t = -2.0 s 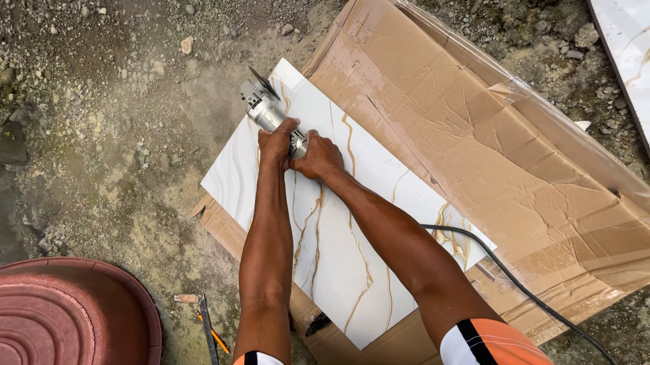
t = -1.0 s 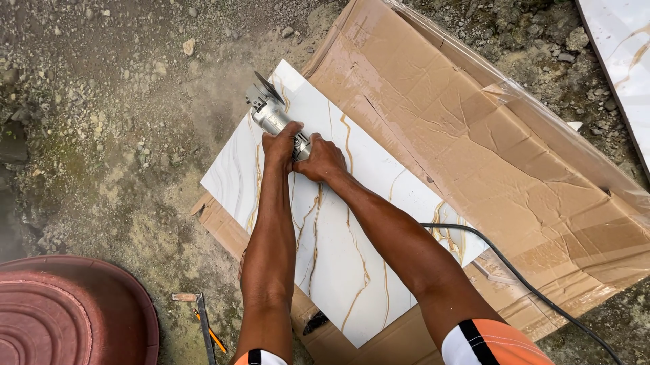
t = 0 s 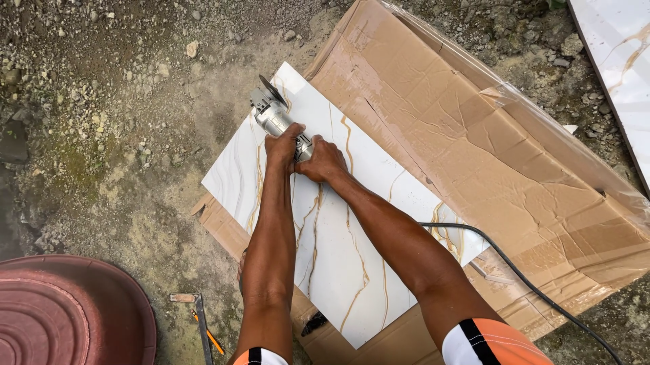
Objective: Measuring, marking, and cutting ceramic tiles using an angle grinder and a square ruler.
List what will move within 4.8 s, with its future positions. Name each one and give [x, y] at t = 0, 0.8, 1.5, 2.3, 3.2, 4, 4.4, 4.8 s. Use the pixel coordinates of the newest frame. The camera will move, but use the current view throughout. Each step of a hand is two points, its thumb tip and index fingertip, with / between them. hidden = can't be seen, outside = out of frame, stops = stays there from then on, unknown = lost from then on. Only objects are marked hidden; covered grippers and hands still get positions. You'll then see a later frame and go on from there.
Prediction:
silver corded angle grinder: [278, 123] [308, 95] [396, 73] [466, 97] [488, 139] [590, 169] outside [574, 187]
large white tile with gold veins: [345, 205] [345, 205] [345, 205] [325, 189] [301, 191] [302, 189] [356, 119] [388, 140]
left hand: [309, 126]/[290, 133] [334, 109]/[316, 101] [406, 98]/[402, 86] [234, 105]/[233, 122] [194, 129]/[191, 157] [351, 130]/[315, 130] outside/[356, 10] [372, 20]/[363, 32]
right hand: [295, 169]/[311, 154] [320, 155]/[325, 129] [375, 138]/[392, 118] [419, 154]/[458, 126] [440, 191]/[481, 163] [520, 229]/[564, 201] outside [526, 220]/[568, 219]

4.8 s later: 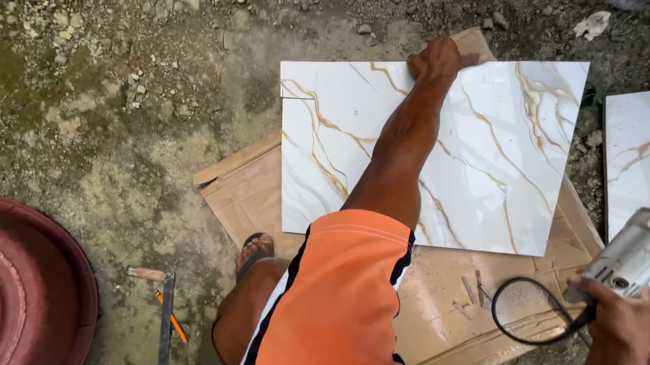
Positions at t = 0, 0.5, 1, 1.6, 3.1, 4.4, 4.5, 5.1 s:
silver corded angle grinder: [625, 255] [573, 196] [465, 108] [283, 65] [284, 96] [287, 98] stops
large white tile with gold veins: [427, 157] [427, 154] [422, 178] stops
left hand: [483, 47]/[457, 51] [466, 68]/[438, 59] [377, 136]/[382, 130] [303, 89]/[295, 85] [300, 117]/[290, 111] [307, 120]/[292, 111] [306, 120]/[292, 112] [309, 125]/[294, 115]
right hand: [576, 271]/[606, 277] [513, 229]/[542, 233] [415, 163]/[447, 145] [265, 124]/[294, 105] [264, 141]/[289, 127] [269, 147]/[288, 132] stops

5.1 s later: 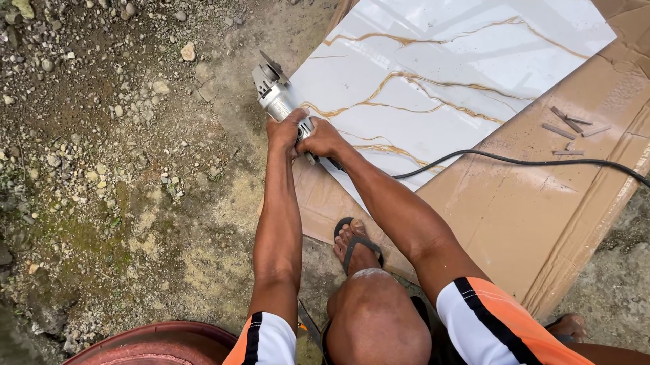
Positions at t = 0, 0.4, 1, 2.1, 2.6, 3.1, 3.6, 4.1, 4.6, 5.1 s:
silver corded angle grinder: [281, 106] [283, 108] [286, 110] [289, 113] [291, 115] [292, 117] [294, 120] [296, 123] stops
left hand: [311, 108]/[295, 113] [312, 110]/[296, 116] [310, 114]/[294, 120] [319, 118]/[302, 121] [319, 122]/[301, 124] [324, 123]/[305, 125] [323, 125]/[304, 128] [325, 130]/[306, 131] [329, 132]/[309, 134] [331, 130]/[310, 133]
right hand: [296, 152]/[300, 133] [298, 151]/[302, 135] [300, 155]/[304, 137] [307, 160]/[309, 144] [307, 164]/[310, 147] [309, 166]/[311, 149] [310, 167]/[312, 149] [312, 171]/[314, 153] stops

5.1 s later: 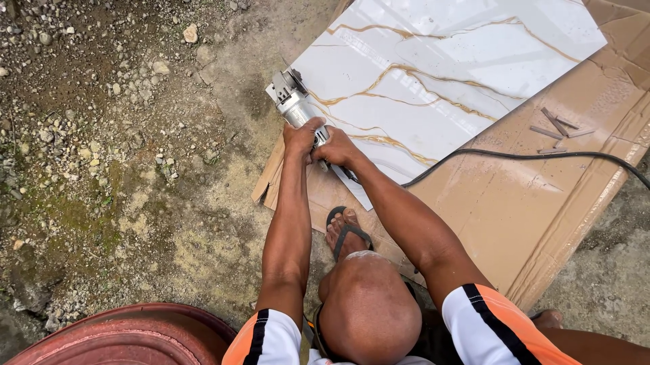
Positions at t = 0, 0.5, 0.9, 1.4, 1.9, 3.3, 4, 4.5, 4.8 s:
silver corded angle grinder: [297, 111] [294, 108] [298, 114] [298, 114] [296, 114] [296, 113] [313, 72] outside outside
left hand: [330, 117]/[309, 120] [326, 120]/[304, 121] [324, 117]/[304, 121] [321, 121]/[302, 124] [316, 121]/[299, 125] [318, 121]/[299, 125] [343, 79]/[331, 77] [492, 2]/[476, 2] outside
right hand: [313, 157]/[315, 143] [309, 159]/[311, 141] [310, 161]/[314, 145] [317, 159]/[318, 144] [318, 157]/[318, 144] [318, 156]/[316, 143] [331, 133]/[332, 100] [474, 104]/[474, 79] [591, 117]/[595, 79]

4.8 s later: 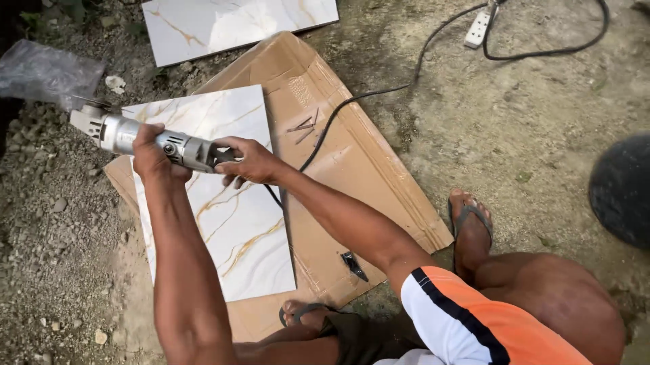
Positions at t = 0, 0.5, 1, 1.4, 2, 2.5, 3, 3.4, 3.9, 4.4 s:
silver corded angle grinder: [142, 139] [35, 176] [140, 128] [224, 46] [275, 6] [280, 52] [290, 75] [275, 113] stops
large white tile with gold veins: [211, 193] [211, 193] [211, 193] [211, 193] [211, 193] [200, 195] [200, 190] [189, 193] [192, 198] [184, 194]
left hand: [159, 128]/[152, 138] [40, 158]/[48, 155] [148, 117]/[155, 114] [239, 41]/[244, 38] [267, 97]/[284, 116] [249, 175]/[262, 175] [209, 184]/[218, 187] [198, 186]/[204, 187] [207, 191]/[218, 184] [205, 191]/[220, 182]
right hand: [216, 173]/[211, 150] [313, 174]/[317, 175] [246, 48]/[250, 31] [254, 63]/[249, 50] [306, 33]/[303, 21] [318, 66]/[303, 47] [327, 75]/[307, 57] [308, 105]/[288, 90] [307, 109]/[279, 90] [190, 59]/[205, 62]

